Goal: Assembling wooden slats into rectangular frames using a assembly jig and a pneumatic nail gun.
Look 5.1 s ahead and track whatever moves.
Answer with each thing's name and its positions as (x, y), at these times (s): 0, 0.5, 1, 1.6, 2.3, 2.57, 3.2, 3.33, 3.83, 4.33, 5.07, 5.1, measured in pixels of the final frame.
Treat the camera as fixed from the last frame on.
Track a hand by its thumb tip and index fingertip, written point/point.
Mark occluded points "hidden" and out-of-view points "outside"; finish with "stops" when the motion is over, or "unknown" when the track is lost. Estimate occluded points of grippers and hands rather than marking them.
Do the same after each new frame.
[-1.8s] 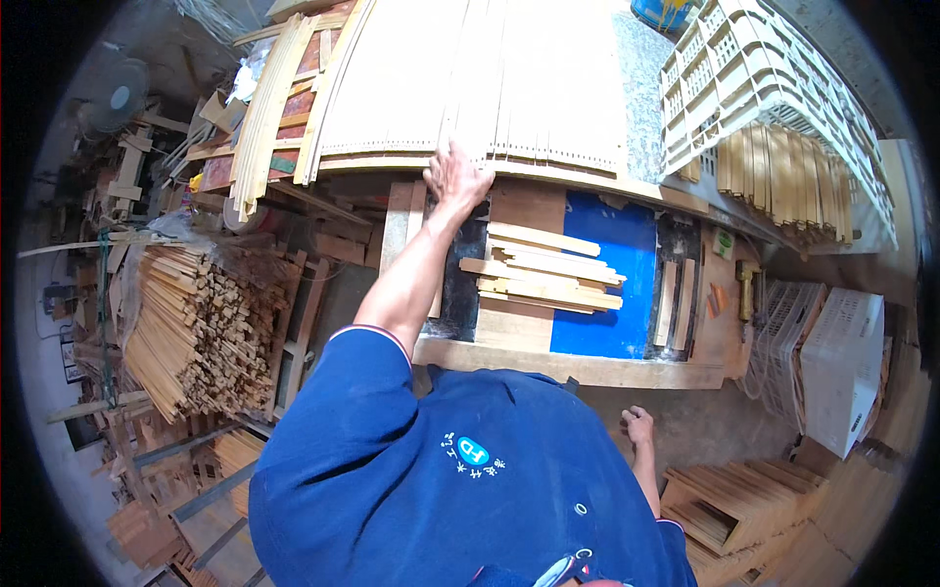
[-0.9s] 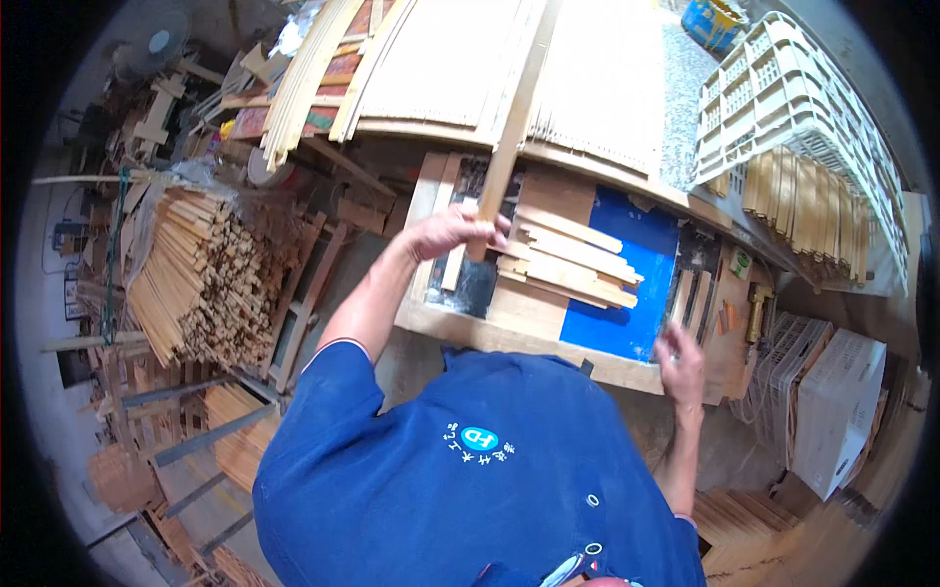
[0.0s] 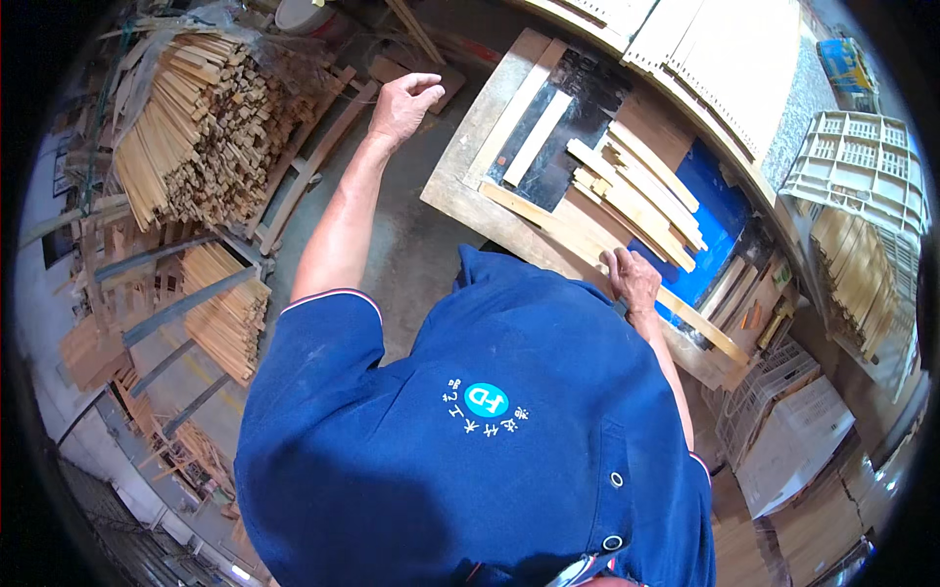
long wooden slat: hidden outside outside outside outside outside (691, 243) (681, 195) (664, 151) (663, 161) (667, 150) (668, 150)
short wooden slat: hidden hidden hidden hidden hidden hidden hidden hidden (611, 181) (621, 188) (523, 116) (524, 117)
left hand: (440, 90)/(439, 80) outside outside outside (406, 45)/(415, 18) (423, 68)/(435, 36) (552, 153)/(575, 145) (578, 154)/(601, 142) (604, 209)/(611, 199) (601, 217)/(601, 212) (489, 167)/(480, 150) (491, 168)/(481, 151)
right hand: (605, 253)/(618, 263) (594, 268)/(599, 259) (610, 275)/(613, 282) (608, 383)/(598, 322) (604, 397)/(583, 346) (591, 411)/(582, 391) (699, 260)/(714, 222) (702, 237)/(716, 209) (685, 178)/(694, 162) (678, 177)/(688, 174) (684, 170)/(688, 167) (683, 169)/(688, 167)

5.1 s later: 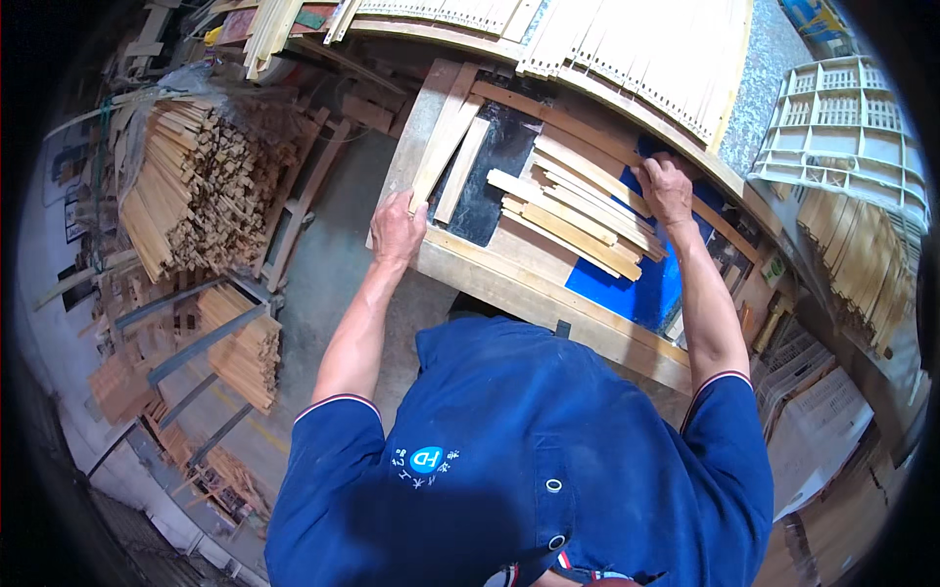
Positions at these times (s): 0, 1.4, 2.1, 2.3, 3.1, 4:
long wooden slat: (620, 150) (633, 164) stops
left hand: (425, 206)/(414, 191) (545, 317)/(548, 302) (530, 440)/(534, 438) (508, 447)/(512, 447) (470, 431)/(485, 414) (580, 487)/(643, 446)
right hand: (637, 169)/(642, 165) (688, 309)/(697, 297) (606, 371)/(602, 347) (537, 375)/(535, 340) (537, 333)/(537, 318) (670, 203)/(636, 197)

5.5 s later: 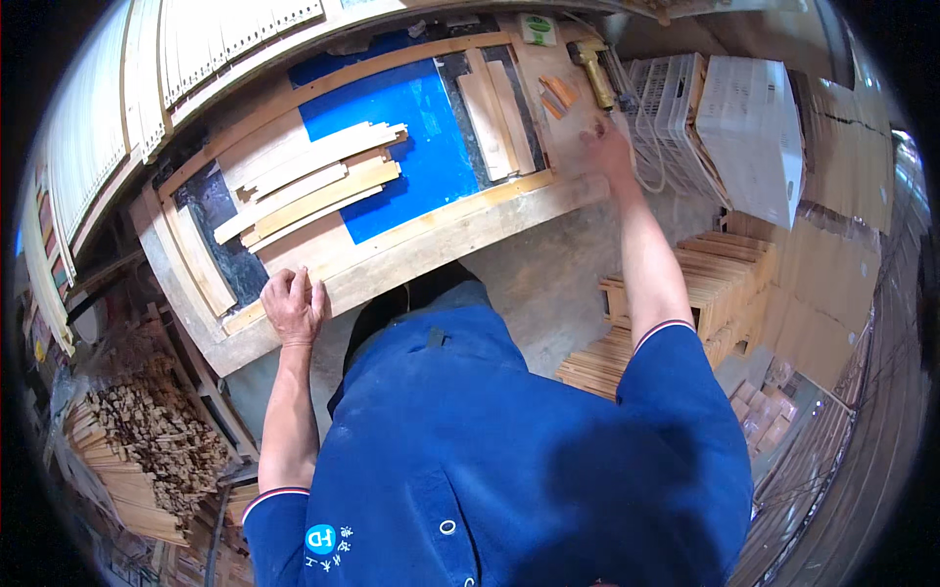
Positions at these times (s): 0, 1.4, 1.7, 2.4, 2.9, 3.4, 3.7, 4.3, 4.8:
yellow pneumatic nail gun: (596, 73) (521, 48) (521, 47) (542, 87) (523, 50) (529, 60) (556, 193) (553, 197) (542, 172)
left hand: (318, 284)/(304, 268) (343, 257)/(328, 250) (343, 257)/(326, 250) (341, 256)/(326, 249) (342, 256)/(326, 247) (343, 254)/(326, 247) (341, 254)/(325, 247) (342, 253)/(325, 246) (357, 249)/(337, 241)
right hand: (580, 135)/(591, 121) (525, 66)/(533, 60) (524, 69)/(529, 61) (550, 108)/(547, 90) (523, 71)/(526, 64) (531, 79)/(536, 72) (581, 199)/(566, 182) (580, 202)/(567, 188) (563, 182)/(549, 168)

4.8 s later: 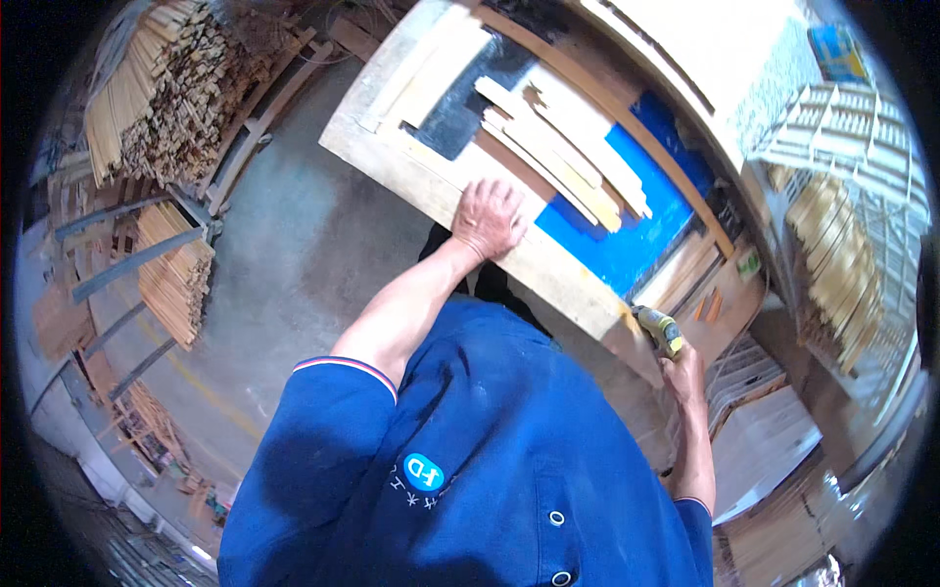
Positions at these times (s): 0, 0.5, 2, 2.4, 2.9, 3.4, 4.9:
yellow pneumatic nail gun: (661, 332) (523, 9) (404, 139) (406, 138) (599, 184) (728, 318) (733, 321)
left hand: (519, 219)/(517, 197) (488, 192)/(482, 186) (501, 204)/(508, 192) (501, 209)/(510, 194) (494, 206)/(494, 196) (471, 191)/(471, 181) (497, 192)/(490, 169)
right hand: (664, 351)/(666, 334) (524, 34)/(544, 35) (445, 144)/(441, 133) (448, 143)/(445, 134) (607, 228)/(618, 193) (714, 329)/(731, 328) (697, 305)/(743, 307)

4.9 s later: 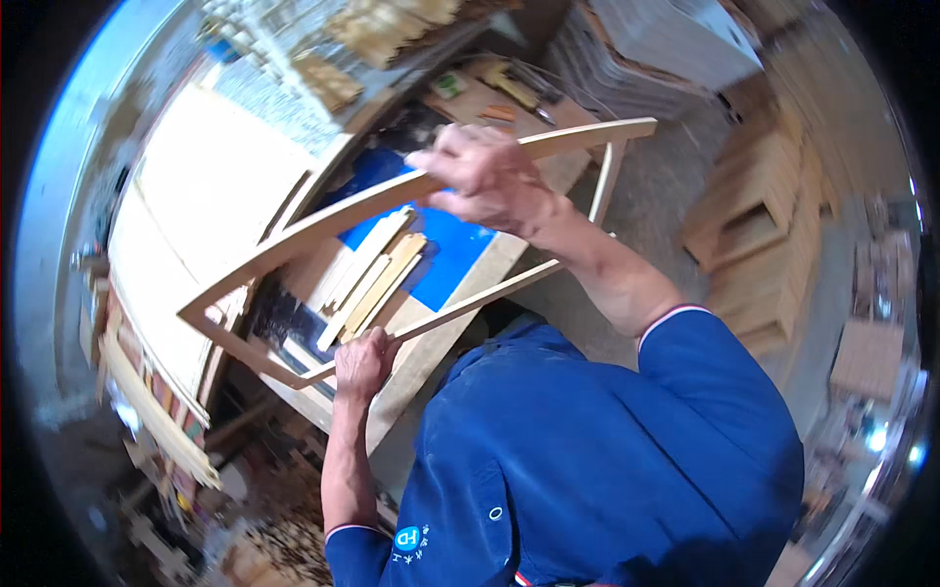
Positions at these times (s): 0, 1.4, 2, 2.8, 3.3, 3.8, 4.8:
rectangular wooden frame: (433, 242) (572, 176) hidden hidden hidden hidden hidden
long wooden slat: hidden hidden hidden (187, 250) (197, 275) (352, 295) (429, 322)
left hand: (399, 343)/(382, 348) (432, 357)/(424, 351) (435, 349)/(422, 344) (242, 290)/(232, 289) (241, 314)/(245, 302) (352, 368)/(352, 378) (400, 356)/(400, 363)
right hand: (430, 203)/(417, 162) (565, 180)/(568, 176) (580, 173)/(573, 172) (582, 247)/(581, 246) (551, 245)/(548, 232) (330, 309)/(282, 308) (446, 291)/(450, 283)

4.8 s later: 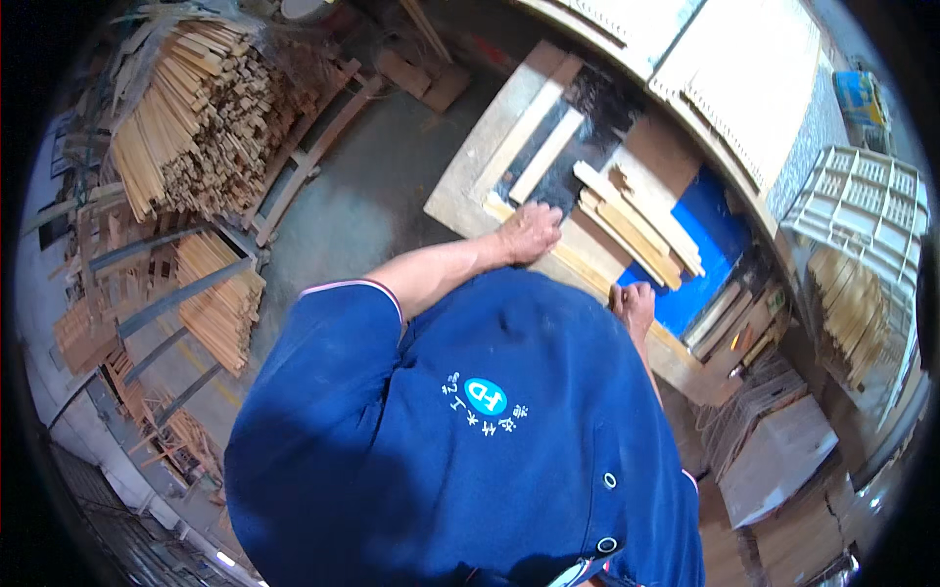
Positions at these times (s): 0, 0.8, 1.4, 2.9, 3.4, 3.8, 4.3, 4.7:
long wooden slat: hidden outside (665, 37) (688, 190) stops
short wooden slat: (620, 208) (620, 208) (620, 208) (600, 198) (530, 138) (532, 130) (536, 139) (536, 139)
short wooden slat: hidden hidden hidden (653, 221) (646, 189) (689, 242) (723, 301) (726, 306)
left hand: (555, 242)/(546, 240) outside (507, 61)/(509, 49) (525, 204)/(537, 189) (491, 187)/(487, 169) (504, 173)/(501, 163) (545, 211)/(547, 198) (585, 272)/(589, 261)
right hand: (616, 289)/(623, 294) (622, 308)/(634, 310) (729, 289)/(751, 276) (688, 199)/(697, 204) (674, 211)/(672, 206) (692, 286)/(703, 270) (707, 325)/(713, 318) (708, 328)/(715, 324)

